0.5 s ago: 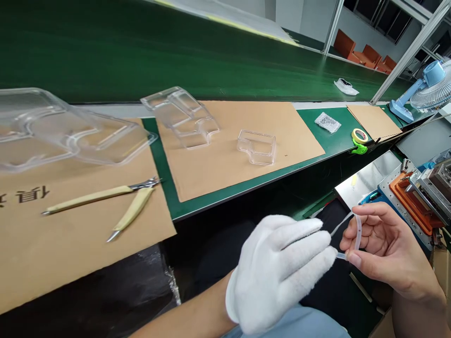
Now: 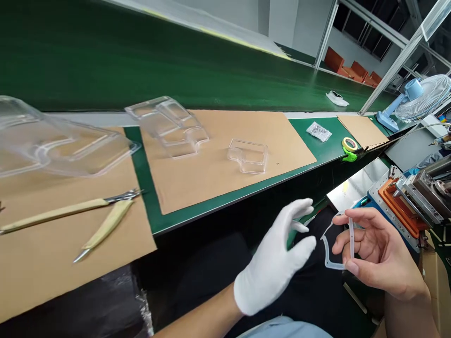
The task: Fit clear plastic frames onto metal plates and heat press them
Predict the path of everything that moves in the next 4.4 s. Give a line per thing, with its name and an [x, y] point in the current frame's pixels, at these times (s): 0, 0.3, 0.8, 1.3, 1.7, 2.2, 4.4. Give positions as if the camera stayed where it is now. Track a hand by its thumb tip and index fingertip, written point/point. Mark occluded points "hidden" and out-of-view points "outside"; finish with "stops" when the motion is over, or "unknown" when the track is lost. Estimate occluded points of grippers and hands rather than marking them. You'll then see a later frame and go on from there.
thin clear plastic frame: [338, 242] [345, 243] [350, 253] [357, 255] [350, 253] [353, 253] hidden
left hand: [315, 234]/[314, 205] [333, 228]/[329, 236] [338, 240]/[326, 244] [349, 261]/[338, 230] [345, 250]/[333, 234] [343, 263]/[338, 228] unknown
right hand: [346, 266]/[348, 216] [354, 267]/[358, 218] [359, 274]/[363, 225] [365, 262]/[368, 229] [368, 249]/[369, 226] [368, 243]/[374, 225] unknown

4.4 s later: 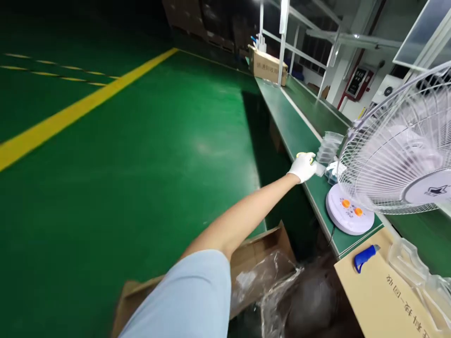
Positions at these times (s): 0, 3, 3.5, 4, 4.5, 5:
left hand: [312, 171]/[314, 164] outside unknown

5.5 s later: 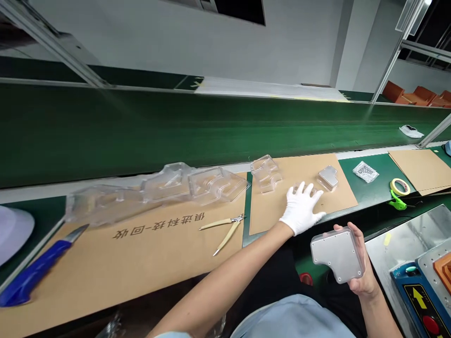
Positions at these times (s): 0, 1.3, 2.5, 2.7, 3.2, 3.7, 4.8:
large clear housing with metal plate: [338, 253] [332, 266] [327, 256] [328, 257] [328, 262] [325, 268] [323, 277]
yellow-handled cutting pliers: [227, 229] [223, 246] [308, 279] [308, 279] [320, 276] [314, 273] [314, 276]
left hand: [320, 210]/[319, 191] [228, 251]/[230, 236] [306, 287]/[305, 283] [310, 287]/[302, 289] [321, 284]/[309, 286] [315, 274]/[305, 286] [314, 277]/[303, 286]
right hand: [357, 288]/[349, 225] [356, 253]/[342, 224] [344, 251]/[341, 226] [345, 251]/[341, 226] [338, 253]/[337, 227] [331, 254]/[328, 233] [327, 260]/[324, 241]

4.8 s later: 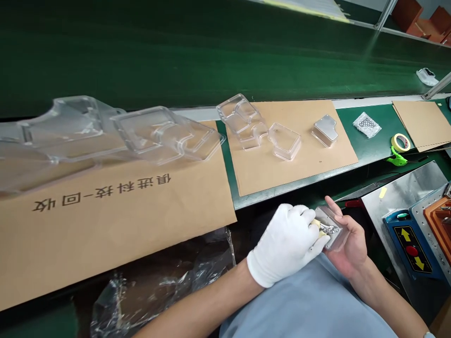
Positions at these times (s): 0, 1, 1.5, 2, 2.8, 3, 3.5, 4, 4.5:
large clear housing with metal plate: [330, 229] [328, 231] [316, 231] [307, 230] [221, 266] [222, 261] [215, 272] [226, 263] [226, 263]
yellow-handled cutting pliers: [322, 229] [323, 234] [310, 228] [280, 242] [226, 267] [226, 266] [176, 295] [201, 285] [207, 280]
left hand: [322, 230]/[311, 238] [325, 233]/[311, 240] [316, 230]/[305, 238] [328, 244]/[328, 235] [225, 266]/[219, 276] [224, 262]/[221, 272] [158, 278]/[189, 275] [198, 285]/[197, 285] [201, 282]/[204, 282]
right hand: [336, 215]/[328, 197] [334, 216]/[328, 203] [324, 224]/[318, 207] [313, 224]/[311, 206] [200, 259]/[213, 237] [202, 257]/[215, 236] [208, 251]/[210, 234] [217, 250]/[217, 227] [223, 251]/[221, 228]

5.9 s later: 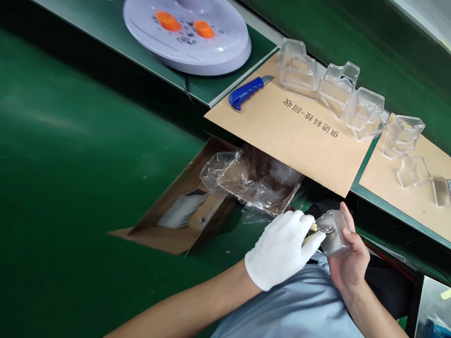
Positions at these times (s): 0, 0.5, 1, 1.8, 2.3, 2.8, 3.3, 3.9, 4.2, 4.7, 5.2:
large clear housing with metal plate: [334, 233] [335, 235] [336, 235] [335, 235] [323, 228] [315, 224] [315, 225] [316, 228] [315, 228] [317, 228] [319, 229]
yellow-handled cutting pliers: [315, 231] [317, 231] [319, 231] [320, 231] [310, 228] [302, 224] [297, 224] [297, 226] [298, 227] [302, 227] [300, 236]
left hand: [318, 230]/[311, 233] [320, 229]/[311, 228] [324, 229]/[313, 231] [322, 229]/[312, 233] [314, 226]/[300, 232] [305, 221]/[294, 227] [302, 222]/[291, 223] [304, 225]/[294, 224] [303, 224]/[294, 227] [303, 225]/[296, 237] [319, 258]/[303, 229]
right hand: [346, 227]/[344, 204] [349, 229]/[341, 206] [349, 228]/[342, 206] [347, 227]/[342, 207] [333, 220]/[329, 202] [325, 215]/[324, 199] [323, 217]/[325, 199] [325, 219]/[324, 201] [323, 220]/[323, 201] [326, 219]/[325, 200] [334, 221]/[328, 202]

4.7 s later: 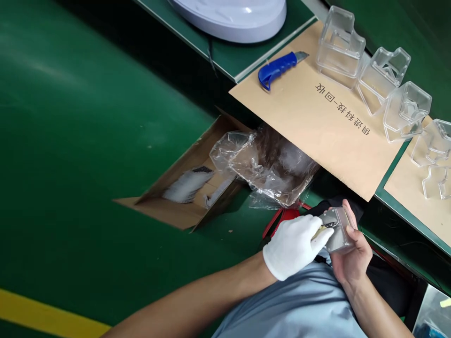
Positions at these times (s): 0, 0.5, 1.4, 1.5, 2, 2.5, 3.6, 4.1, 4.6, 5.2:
large clear housing with metal plate: [338, 230] [341, 232] [344, 253] [347, 241] [355, 231] [350, 229] [321, 218] [325, 219] [328, 224] [323, 231]
yellow-handled cutting pliers: [323, 228] [320, 236] [324, 244] [323, 229] [341, 238] [336, 235] hidden [309, 224] [319, 229] [319, 231]
left hand: [326, 226]/[316, 237] [337, 261]/[325, 231] [329, 229]/[327, 232] [328, 226]/[330, 219] [348, 240]/[341, 225] [340, 236]/[336, 216] [314, 216]/[308, 228] [315, 225]/[307, 220] [325, 233]/[315, 224] [324, 233]/[311, 226]
right hand: [349, 224]/[345, 202] [359, 227]/[349, 205] [359, 237]/[344, 208] [366, 230]/[353, 205] [373, 226]/[364, 204] [364, 223]/[358, 202] [326, 209]/[328, 198] [335, 208]/[332, 196] [337, 212]/[332, 199] [333, 215]/[328, 204]

